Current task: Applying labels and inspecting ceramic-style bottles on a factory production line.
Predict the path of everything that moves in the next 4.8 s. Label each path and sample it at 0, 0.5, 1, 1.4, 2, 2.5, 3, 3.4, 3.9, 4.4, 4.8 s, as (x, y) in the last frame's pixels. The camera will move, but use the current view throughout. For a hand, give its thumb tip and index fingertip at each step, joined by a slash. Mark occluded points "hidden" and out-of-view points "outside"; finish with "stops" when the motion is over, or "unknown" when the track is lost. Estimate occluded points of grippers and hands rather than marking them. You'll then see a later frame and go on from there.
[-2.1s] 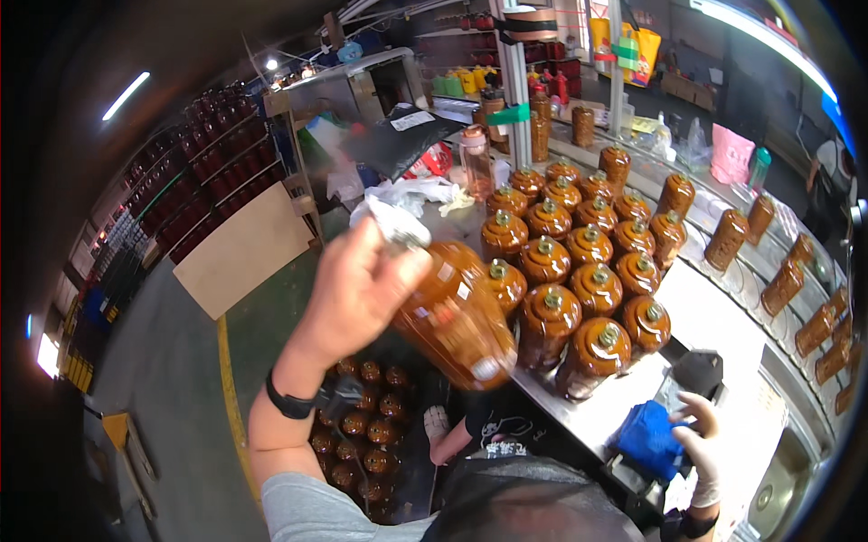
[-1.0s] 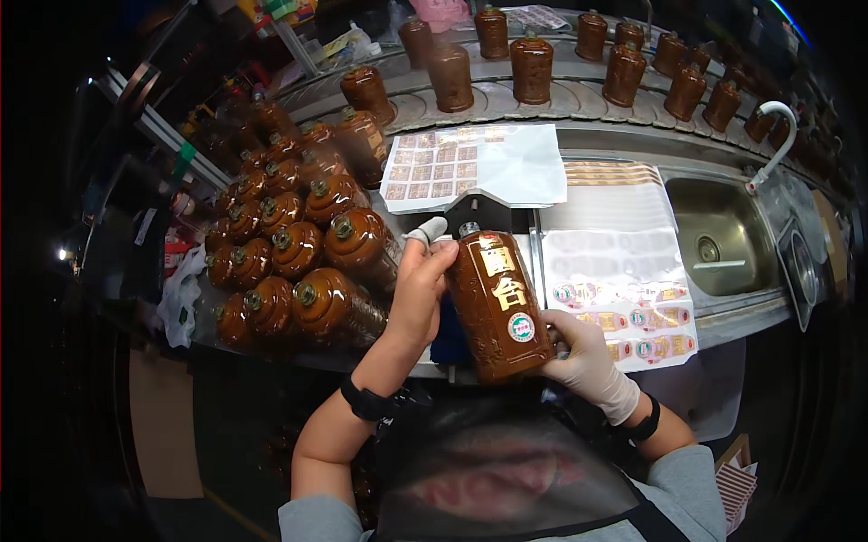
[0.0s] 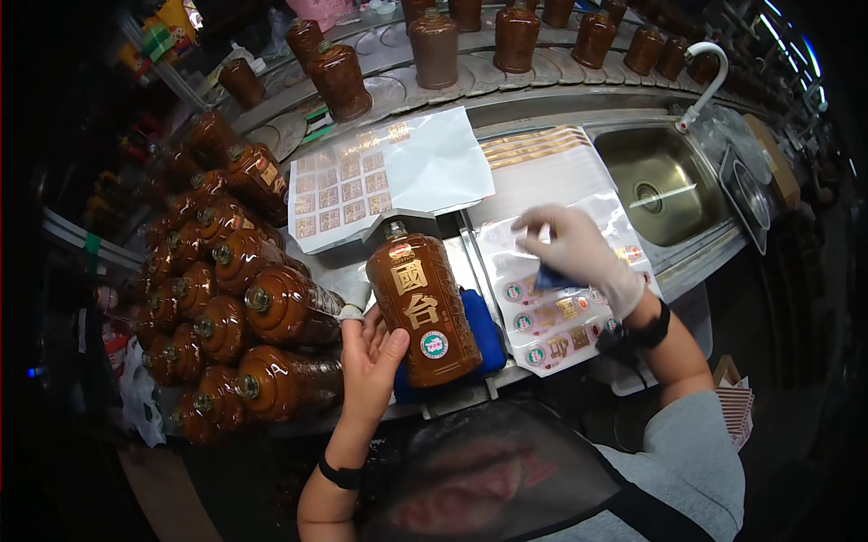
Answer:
thin gold label strip: hidden hidden (508, 156) (548, 182) (486, 374) (444, 369) (442, 367) (446, 367) stops
small dark blue squeegee: (553, 279) (523, 190) (551, 189) (600, 225) (561, 398) (538, 389) (529, 391) (529, 388) (513, 392) stops
left hand: (398, 329)/(370, 285) (402, 332)/(369, 293) (397, 331)/(372, 291) (403, 329)/(369, 288) (461, 376)/(468, 330) (409, 378)/(393, 327) (405, 373)/(375, 322) (408, 371)/(380, 323) (432, 369)/(382, 306) stops
right hand: (524, 243)/(522, 229) (504, 163)/(499, 160) (523, 156)/(525, 154) (558, 185)/(558, 182) (504, 362)/(495, 346) (484, 356)/(487, 353) (482, 358)/(493, 355) (485, 354)/(497, 349) (465, 362)/(494, 345) stops

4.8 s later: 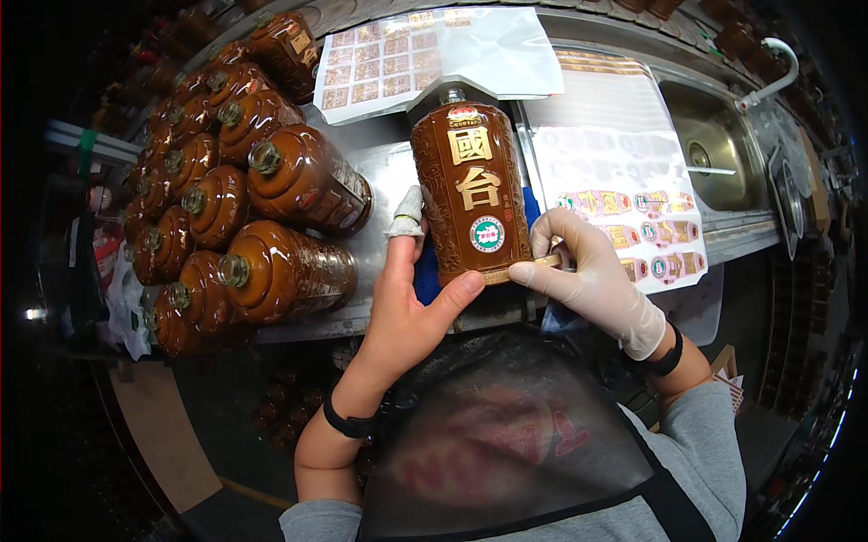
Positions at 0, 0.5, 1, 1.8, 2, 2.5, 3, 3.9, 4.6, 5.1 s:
brown ceramic-style bottle with gold characters: (472, 190) (472, 191) (473, 191) (475, 191) (474, 191) (477, 191) (488, 187) (488, 187) (499, 172) (496, 173)
thin gold label strip: (496, 276) (497, 278) (501, 277) (495, 277) (509, 276) (514, 275) (507, 272) (513, 267) (526, 245) (523, 238)
small dark blue squeegee: (559, 320) (559, 320) (560, 317) (573, 311) (573, 309) (572, 309) (574, 308) (574, 306) (579, 291) (581, 282)
right hand: (512, 272)/(544, 258) (510, 275)/(544, 258) (515, 272)/(548, 261) (529, 268)/(549, 258) (528, 267)/(546, 254) (531, 266)/(549, 255) (536, 265)/(553, 252) (537, 259)/(553, 249) (557, 240)/(566, 236) (552, 230)/(561, 230)

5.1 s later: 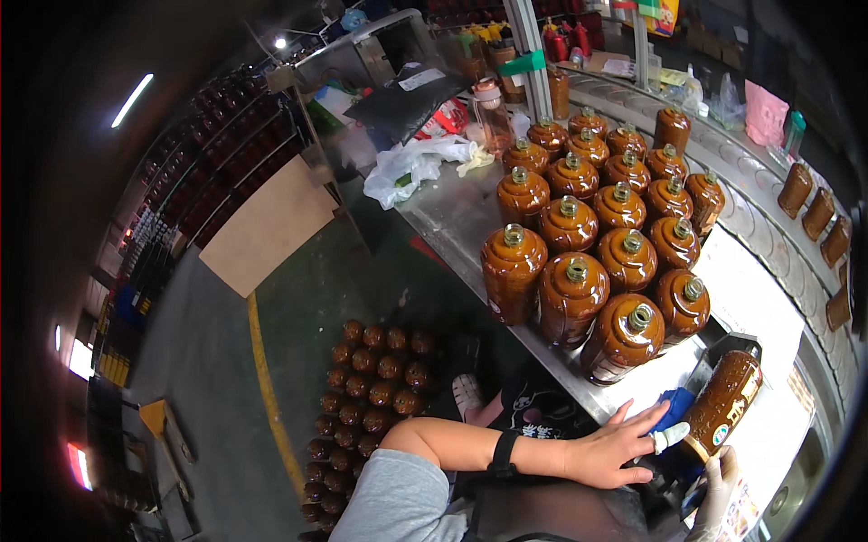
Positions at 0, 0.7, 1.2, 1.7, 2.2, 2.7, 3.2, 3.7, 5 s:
small dark blue squeegee: (693, 497) (692, 494) (691, 495) (693, 494) (696, 493) (694, 495) (688, 498) (683, 507) (703, 527)
left hand: (641, 473)/(670, 429) (646, 466)/(661, 435) (669, 479)/(669, 461) (669, 472)/(670, 453) (649, 458)/(652, 439) (656, 470)/(674, 440) (681, 476)/(709, 454) (676, 450)/(715, 391) (638, 469)/(674, 433)
right hand: (714, 456)/(712, 462) (715, 452)/(713, 456) (712, 453)/(710, 457) (712, 454)/(711, 456) (710, 453)/(709, 453) (711, 456)/(710, 448) (710, 458)/(706, 454) (700, 463)/(699, 459) (724, 473)/(719, 475)

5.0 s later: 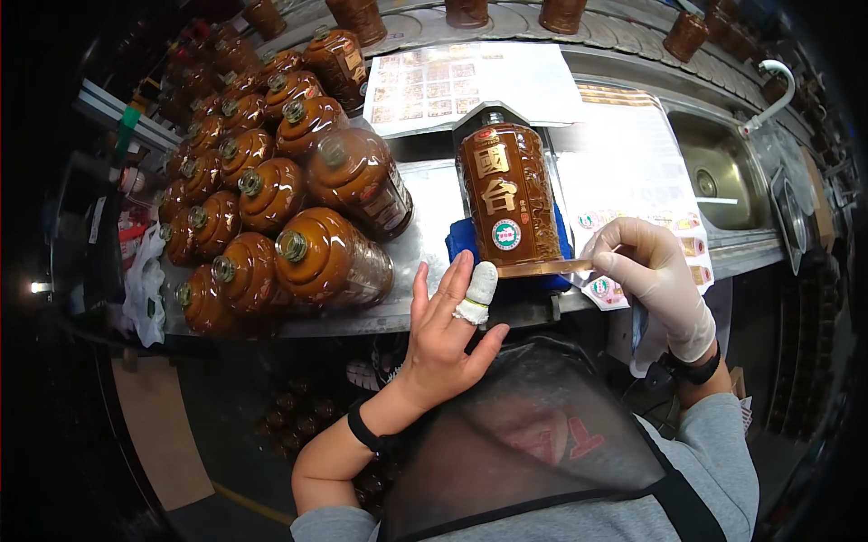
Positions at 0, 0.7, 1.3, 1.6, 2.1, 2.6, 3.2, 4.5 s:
small dark blue squeegee: (637, 325) (629, 314) (619, 318) (630, 318) (621, 313) (614, 316) (620, 315) (614, 318)
left hand: (499, 330)/(490, 274) (517, 317)/(523, 271) (513, 277)/(489, 210) (493, 316)/(474, 257) (508, 312)/(518, 268) (536, 269)/(532, 213) (487, 320)/(480, 270) (491, 311)/(476, 258)
right hand: (595, 258)/(593, 262) (588, 254)/(591, 259) (572, 264)/(574, 270) (583, 268)/(590, 273) (575, 262)/(583, 269) (570, 265)/(568, 266) (575, 261)/(576, 268) (569, 262)/(569, 267)

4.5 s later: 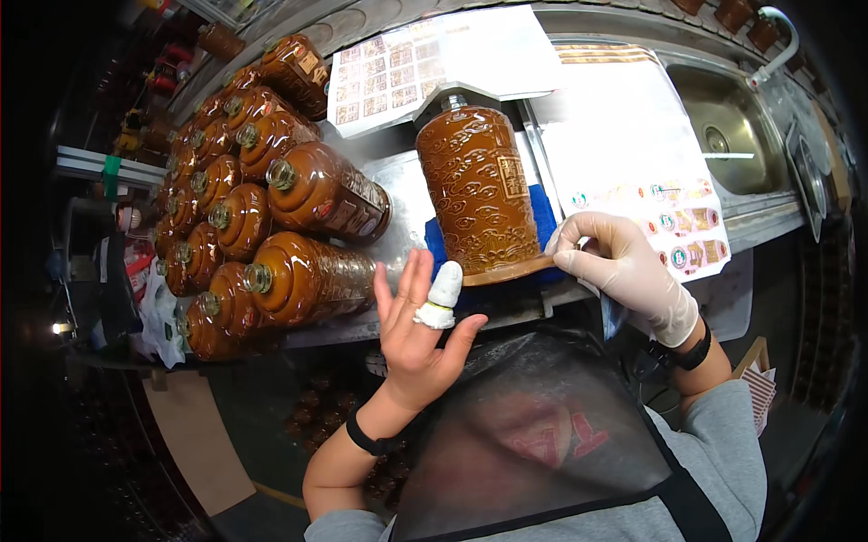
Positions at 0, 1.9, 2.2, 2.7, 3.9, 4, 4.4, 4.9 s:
small dark blue squeegee: (612, 314) (606, 310) (607, 308) (605, 318) (599, 313) (596, 317) (569, 329) (563, 330)
left hand: (477, 312)/(450, 260) (523, 291)/(526, 260) (529, 274)/(521, 235) (475, 312)/(447, 265) (488, 274)/(449, 213) (485, 275)/(449, 216) (471, 318)/(443, 266) (489, 321)/(475, 271)
right hand: (557, 254)/(559, 257) (555, 251)/(559, 257) (557, 249)/(556, 254) (553, 256)/(556, 260) (558, 248)/(559, 254) (552, 249)/(554, 255) (524, 275)/(555, 256) (516, 267)/(549, 243)

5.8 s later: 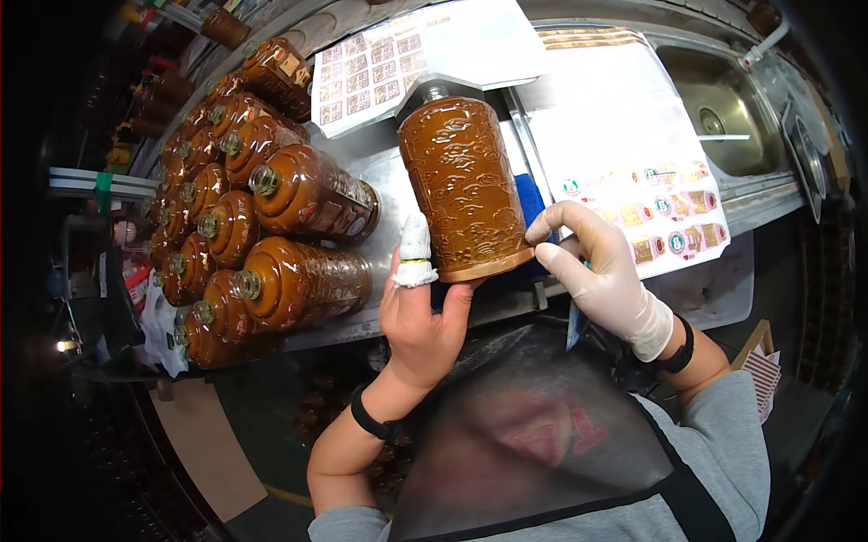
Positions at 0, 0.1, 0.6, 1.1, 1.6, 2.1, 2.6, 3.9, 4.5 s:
small dark blue squeegee: (576, 325) (576, 326) (542, 328) (540, 329) (548, 328) (578, 310) (583, 240) (553, 271) (570, 256)
left hand: (469, 277)/(425, 224) (466, 281)/(422, 229) (469, 314)/(443, 268) (475, 311)/(458, 265) (481, 306)/(474, 259) (512, 290)/(518, 255) (474, 293)/(461, 250) (483, 266)/(495, 201) (481, 266)/(410, 213)
right hand: (541, 251)/(538, 240) (539, 253)/(540, 242) (501, 257)/(528, 233) (500, 257)/(527, 235) (512, 256)/(524, 235) (548, 237)/(545, 228) (595, 193)/(574, 203) (531, 254)/(535, 237) (560, 240)/(566, 228)

